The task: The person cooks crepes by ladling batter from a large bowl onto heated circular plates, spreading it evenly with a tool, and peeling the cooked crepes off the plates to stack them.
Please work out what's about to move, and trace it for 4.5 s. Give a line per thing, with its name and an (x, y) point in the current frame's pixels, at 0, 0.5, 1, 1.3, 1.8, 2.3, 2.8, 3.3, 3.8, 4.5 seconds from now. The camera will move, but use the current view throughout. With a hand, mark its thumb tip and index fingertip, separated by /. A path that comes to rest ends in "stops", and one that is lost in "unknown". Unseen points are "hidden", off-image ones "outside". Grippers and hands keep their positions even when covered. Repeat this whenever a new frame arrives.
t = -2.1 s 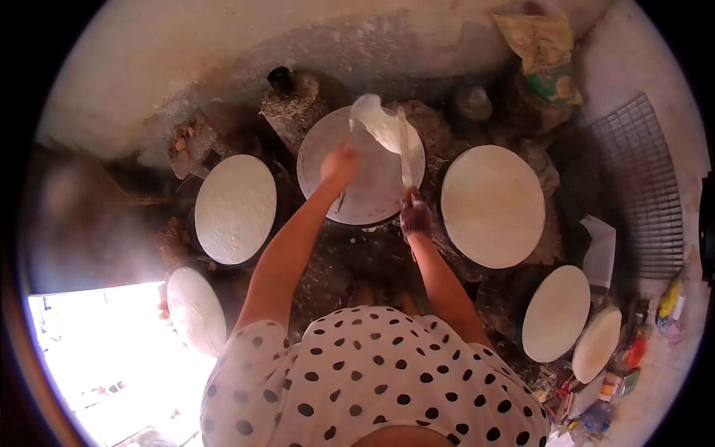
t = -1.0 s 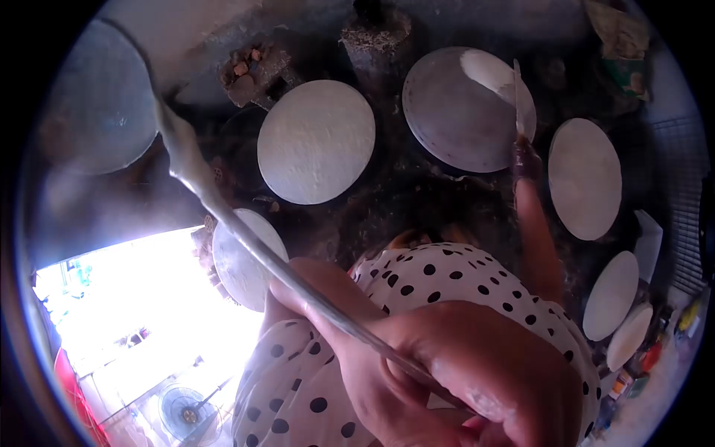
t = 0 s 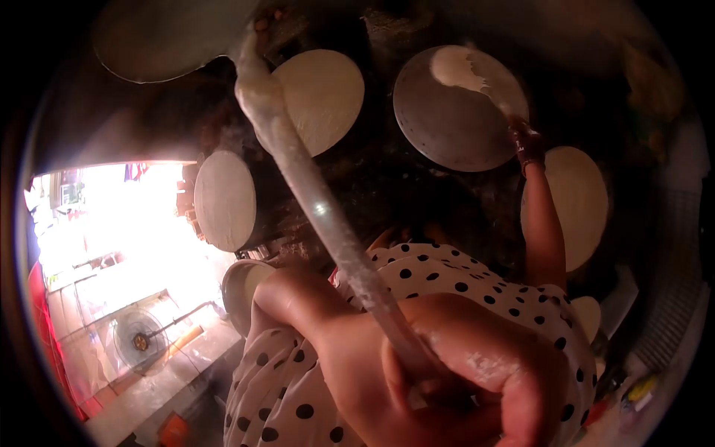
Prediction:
long-handled metal ladle: (285, 151) (299, 96) (308, 165) (315, 164) (327, 190) (324, 207) (309, 223) (302, 225) (324, 210) (354, 184)
long flat wooden batter spreader: (503, 110) (496, 92) (468, 90) (472, 89) (455, 119) (485, 141) (448, 149) (482, 158) (497, 165) (492, 111)
left hand: outside (374, 165)/(440, 179) (318, 188)/(325, 188) (323, 190)/(334, 186) (334, 214)/(339, 200) (326, 229)/(331, 215) (308, 244)/(315, 231) (303, 247)/(309, 232) (322, 233)/(330, 218) (348, 209)/(359, 197)
right hand: (505, 126)/(508, 116) (508, 115)/(512, 115) (489, 118)/(492, 111) (495, 115)/(496, 103) (497, 132)/(495, 123) (514, 170)/(514, 158) (425, 154)/(425, 161) (469, 180)/(464, 187) (494, 190)/(485, 197) (491, 143)/(490, 138)

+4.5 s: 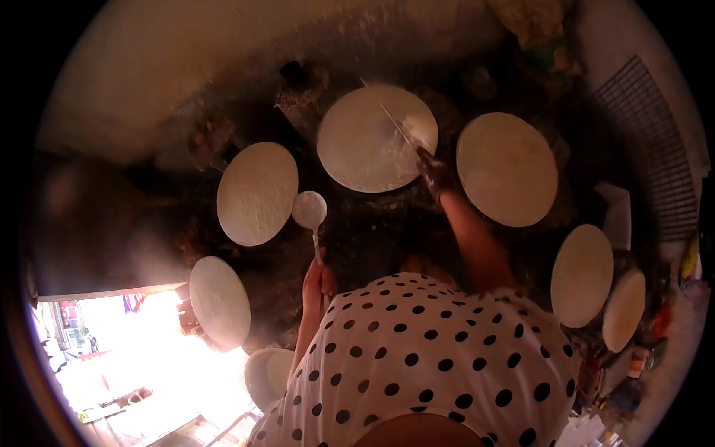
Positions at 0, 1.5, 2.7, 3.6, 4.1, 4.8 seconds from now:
long-handled metal ladle: (316, 241) (362, 168) (432, 246) (532, 257) (525, 258) (528, 247)
long flat wooden batter spreader: (404, 134) (405, 179) (493, 234) (563, 259) (553, 276) (550, 286)
left hand: (319, 263)/(325, 251) (366, 174)/(371, 176) (412, 265)/(428, 259) (522, 272)/(526, 263) (515, 269)/(520, 263) (515, 272)/(521, 262)
right hand: (417, 160)/(416, 157) (418, 204)/(422, 195) (498, 280)/(501, 278) (566, 297)/(571, 292) (560, 307)/(565, 299) (559, 315)/(567, 306)

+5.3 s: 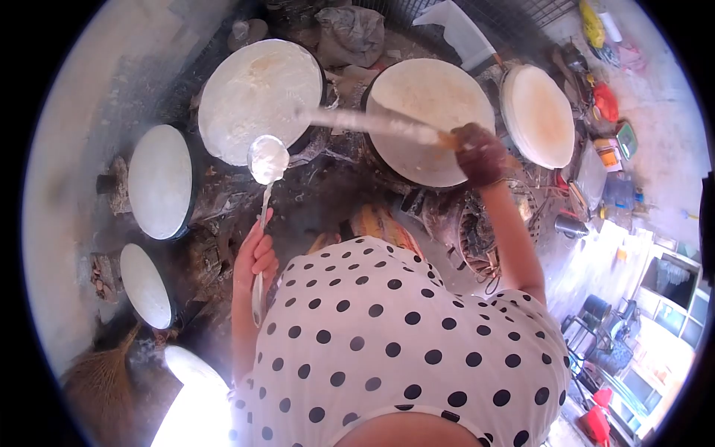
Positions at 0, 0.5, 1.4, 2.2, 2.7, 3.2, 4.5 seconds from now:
long-handled metal ladle: (265, 208) (320, 168) (295, 267) (354, 332) (330, 319) outside (336, 231)
long flat wooden batter spreader: (402, 129) (628, 130) (520, 132) (310, 293) (334, 308) (316, 438) (428, 259)
thin round crepe: (430, 117) (554, 84) (513, 117) stops
left hand: (257, 229)/(268, 212) (308, 193)/(319, 178) (300, 313)/(305, 286) (353, 332)/(351, 327) (334, 317)/(333, 314) outside (319, 252)/(329, 237)
right hand: (460, 142)/(456, 134) (600, 134)/(597, 137) (490, 161)/(499, 150) (327, 281)/(319, 277) (341, 302)/(328, 301) (340, 428)/(322, 426) (423, 318)/(429, 304)

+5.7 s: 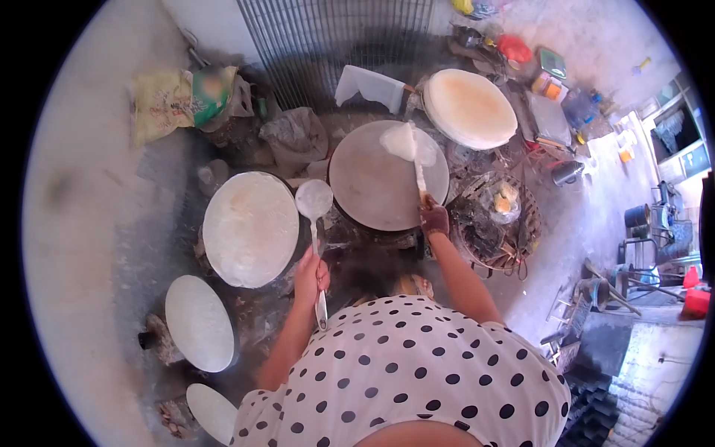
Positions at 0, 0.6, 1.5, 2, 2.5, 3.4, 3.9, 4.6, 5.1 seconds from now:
long-handled metal ladle: (315, 239) (320, 251) (344, 256) (344, 261) (348, 269) (364, 314) (349, 340) (328, 355) (358, 321)
long flat wooden batter spreader: (420, 179) (403, 164) (396, 171) (410, 162) (405, 156) (412, 199) (389, 229) (432, 217) (444, 206)
left hand: (316, 254)/(319, 241) (320, 267)/(324, 256) (347, 271)/(350, 261) (347, 275)/(350, 265) (351, 283)/(354, 274) (369, 326)/(370, 316) (354, 354)/(354, 342) (333, 370)/(334, 358) (362, 337)/(362, 323)
right hand: (423, 206)/(428, 196) (416, 189)/(418, 178) (426, 184)/(422, 174) (435, 174)/(431, 163) (429, 169)/(422, 158) (453, 190)/(440, 182) (399, 248)/(400, 250) (434, 238)/(431, 244) (457, 225)/(454, 231)

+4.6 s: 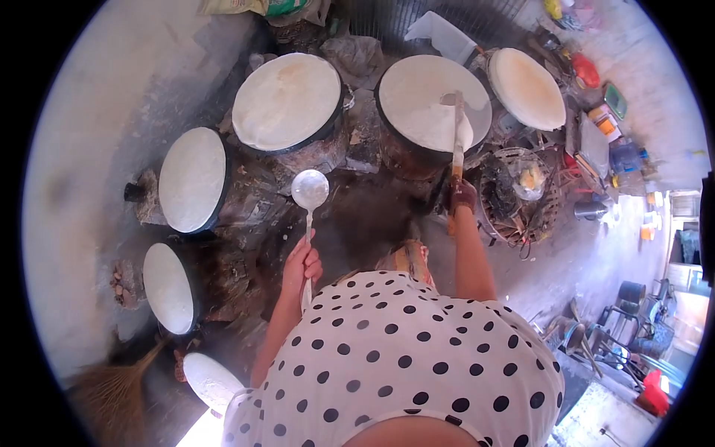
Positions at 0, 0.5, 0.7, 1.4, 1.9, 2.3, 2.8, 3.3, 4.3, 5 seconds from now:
long-handled metal ladle: (309, 226) (357, 197) (380, 187) (398, 179) (402, 182) (409, 165) (436, 125) (418, 150) (240, 224) (259, 180)
long flat wooden batter spreader: (458, 156) (473, 150) (464, 146) (500, 131) (475, 138) (480, 127) (452, 143) (477, 147) (242, 160) outside
thin round crepe: (287, 101) (287, 101) (287, 101) (287, 101) (287, 101) (287, 101) (287, 101) (287, 101) (272, 102) (343, 13)
left hand: (307, 244)/(314, 232) (355, 214)/(361, 202) (378, 206)/(383, 194) (397, 197)/(402, 186) (398, 201)/(404, 191) (406, 173)/(411, 170) (437, 126)/(439, 132) (413, 158)/(421, 151) (242, 238)/(247, 227) (261, 197)/(267, 187)
right hand: (453, 176)/(447, 182) (479, 172)/(473, 177) (469, 170)/(466, 173) (498, 149)/(498, 141) (479, 154)/(477, 147) (487, 153)/(487, 146) (463, 169)/(463, 159) (481, 164)/(480, 151) (266, 149)/(263, 137) outside

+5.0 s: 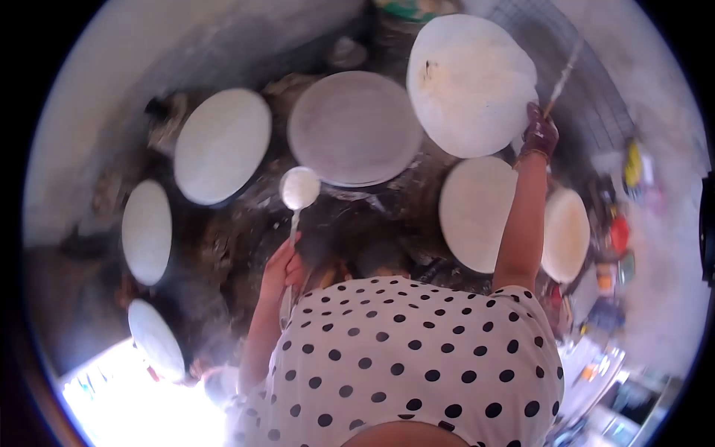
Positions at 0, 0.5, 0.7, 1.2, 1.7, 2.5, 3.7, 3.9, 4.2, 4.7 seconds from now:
long-handled metal ladle: (295, 226) (437, 258) (455, 278) (338, 377) (270, 426) (260, 406) (300, 298) (346, 217) (407, 147) (357, 72)
long flat wooden batter spreader: (555, 95) (589, 289) (572, 283) (552, 265) (264, 407) (277, 402) (358, 299) (421, 236) (456, 183) (408, 140)
thin round crepe: (471, 86) (585, 238) (571, 240) (568, 245) stops
left hand: (290, 247)/(300, 236) (425, 275)/(436, 264) (443, 295)/(454, 284) (332, 401)/(338, 386) (277, 423)/(275, 418) (261, 407)/(259, 402) (288, 309)/(298, 296) (344, 231)/(353, 220) (408, 149)/(407, 155) (356, 101)/(355, 85)
right hand: (530, 108)/(531, 112) (573, 275)/(568, 274) (558, 268)/(552, 268) (531, 259)/(521, 256) (279, 402)/(275, 396) (287, 404)/(276, 399) (388, 331)/(392, 316) (450, 287)/(461, 275) (465, 220)/(472, 203) (400, 169)/(408, 161)

